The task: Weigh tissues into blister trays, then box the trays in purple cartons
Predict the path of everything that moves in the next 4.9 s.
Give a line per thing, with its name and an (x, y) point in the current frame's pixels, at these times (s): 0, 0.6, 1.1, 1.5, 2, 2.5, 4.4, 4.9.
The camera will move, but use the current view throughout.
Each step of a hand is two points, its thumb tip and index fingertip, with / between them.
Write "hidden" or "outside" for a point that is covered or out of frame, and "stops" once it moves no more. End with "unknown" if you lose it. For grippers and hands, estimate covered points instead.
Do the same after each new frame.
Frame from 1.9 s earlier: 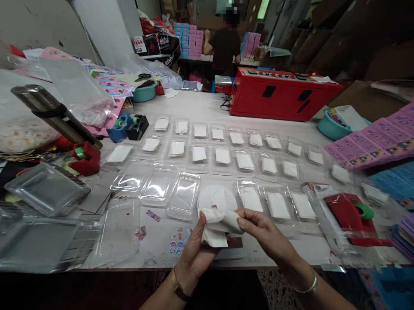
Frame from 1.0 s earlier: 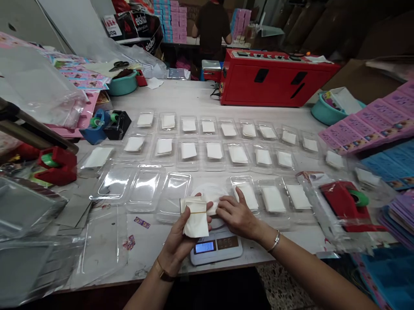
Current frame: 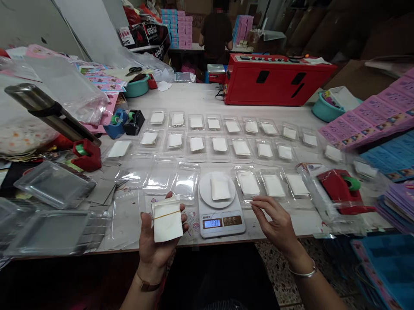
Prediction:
rubber-banded white tissue bundle: (167, 220) (185, 226) (193, 223) (194, 223) (195, 223) (196, 222) hidden (205, 222)
left hand: (147, 214)/(170, 196) (179, 211)/(190, 204) (187, 209)/(197, 204) (189, 209)/(198, 203) stops
right hand: (255, 207)/(250, 205) (223, 198)/(224, 198) (225, 194)/(225, 198) (226, 194)/(225, 198) (226, 193)/(224, 198) (228, 192)/(225, 196) (197, 265)/(194, 267) (220, 228)/(219, 235)

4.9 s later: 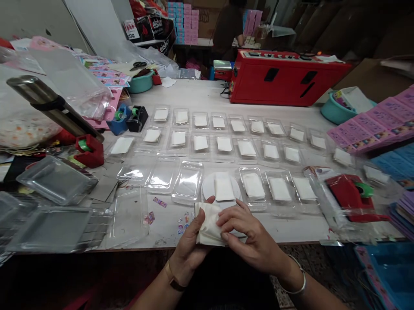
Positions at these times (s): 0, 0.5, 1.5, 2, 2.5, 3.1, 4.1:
rubber-banded white tissue bundle: (208, 225) (214, 219) (202, 209) (207, 205) (164, 217) (164, 230) (185, 224)
left hand: (204, 209)/(212, 199) (205, 202)/(217, 195) (203, 202)/(202, 191) (209, 198)/(209, 186) (162, 215)/(169, 186) (162, 229)/(169, 199) (183, 221)/(189, 198)
right hand: (224, 233)/(224, 240) (228, 223)/(232, 230) (231, 191)/(229, 196) (233, 195)/(227, 195) (289, 203)/(285, 200) (282, 201)/(279, 195) (241, 171)/(241, 174)

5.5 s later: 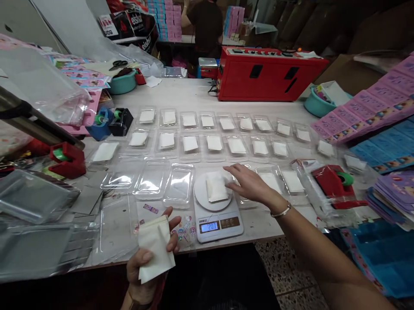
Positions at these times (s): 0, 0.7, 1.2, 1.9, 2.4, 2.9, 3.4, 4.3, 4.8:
rubber-banded white tissue bundle: (155, 248) (185, 226) (199, 218) (202, 221) (215, 217) (214, 215) (162, 213) (167, 211) (214, 222)
small white tissue stack: (217, 188) (213, 190) (214, 186) (216, 186) (216, 188) (215, 189) (179, 175) (179, 180) (180, 182)
left hand: (152, 254)/(165, 212) (182, 229)/(191, 202) (200, 212)/(203, 196) (203, 224)/(211, 196) (218, 221)/(221, 196) (216, 220)/(222, 200) (160, 217)/(172, 191) (167, 213)/(177, 191) (216, 215)/(215, 195)
right hand: (228, 183)/(223, 170) (216, 194)/(217, 192) (223, 192)/(226, 197) (221, 183)/(217, 174) (215, 185)/(214, 178) (218, 187)/(220, 186) (183, 180)/(184, 181) (182, 173)/(182, 175) (223, 245)/(219, 242)

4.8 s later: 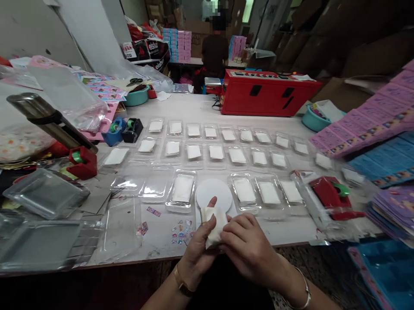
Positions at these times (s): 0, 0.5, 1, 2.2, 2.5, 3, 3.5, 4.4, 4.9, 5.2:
rubber-banded white tissue bundle: (213, 226) (220, 233) (218, 235) (186, 220) (196, 210) (170, 210) (154, 233) (179, 235) (183, 233) (189, 230)
small white tissue stack: hidden hidden (222, 228) (216, 189) (215, 196) stops
left hand: (216, 216)/(216, 200) (217, 214)/(223, 207) (211, 213)/(221, 209) (186, 207)/(188, 201) (195, 200)/(200, 189) (170, 206)/(180, 188) (148, 226)/(157, 206) (176, 224)/(183, 217) (182, 222)/(189, 213) (189, 216)/(194, 211)
right hand: (222, 246)/(218, 244) (229, 240)/(235, 248) (224, 234)/(233, 241) (223, 193)/(223, 200) (220, 204)/(218, 209) (247, 198)/(245, 193) (262, 212)/(260, 212) (222, 209)/(222, 207) (221, 202)/(221, 207) (227, 196)/(226, 201)

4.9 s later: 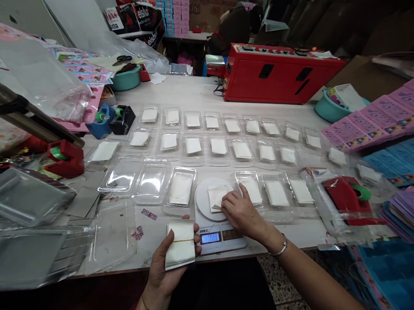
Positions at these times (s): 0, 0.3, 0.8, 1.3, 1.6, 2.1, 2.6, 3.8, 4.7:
rubber-banded white tissue bundle: (180, 243) (188, 238) (210, 235) (160, 256) (164, 256) (198, 245) (214, 229) (141, 197) (232, 251)
small white tissue stack: (217, 198) (217, 198) (217, 198) (217, 198) (217, 198) (217, 198) (218, 197) (148, 174) (152, 180)
left hand: (179, 232)/(187, 216) (187, 224)/(193, 214) (206, 220)/(222, 215) (157, 254)/(169, 226) (160, 256)/(174, 225) (195, 247)/(211, 211) (216, 234)/(220, 204) (137, 193)/(146, 178) (228, 226)/(235, 221)
right hand: (224, 205)/(224, 210) (230, 200)/(229, 205) (224, 253)/(216, 256) (260, 227)/(258, 229) (246, 220)/(243, 221) (222, 192)/(220, 184) (220, 196)/(219, 192) (151, 174)/(150, 165) (237, 255)/(244, 262)

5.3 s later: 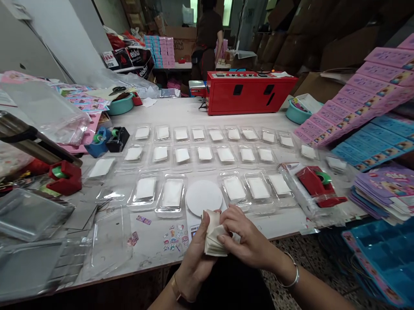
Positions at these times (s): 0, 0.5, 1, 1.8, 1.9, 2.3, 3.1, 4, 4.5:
rubber-banded white tissue bundle: (215, 235) (206, 236) (200, 230) (186, 215) (185, 214) (144, 239) (183, 258) (200, 249) (201, 248)
small white tissue stack: hidden (217, 224) (206, 213) (204, 198) stops
left hand: (208, 210)/(219, 213) (207, 213)/(212, 213) (193, 212)/(199, 208) (186, 203)/(192, 197) (186, 203)/(193, 197) (139, 230)/(154, 209) (178, 239)/(186, 227) (197, 229)/(206, 226) (193, 226)/(206, 225)
right hand: (220, 236)/(229, 244) (218, 221)/(218, 229) (213, 216)/(217, 224) (204, 207)/(206, 206) (201, 211)/(205, 202) (255, 202)/(253, 201) (226, 247)/(222, 245) (210, 255)/(211, 262) (212, 251)/(217, 257)

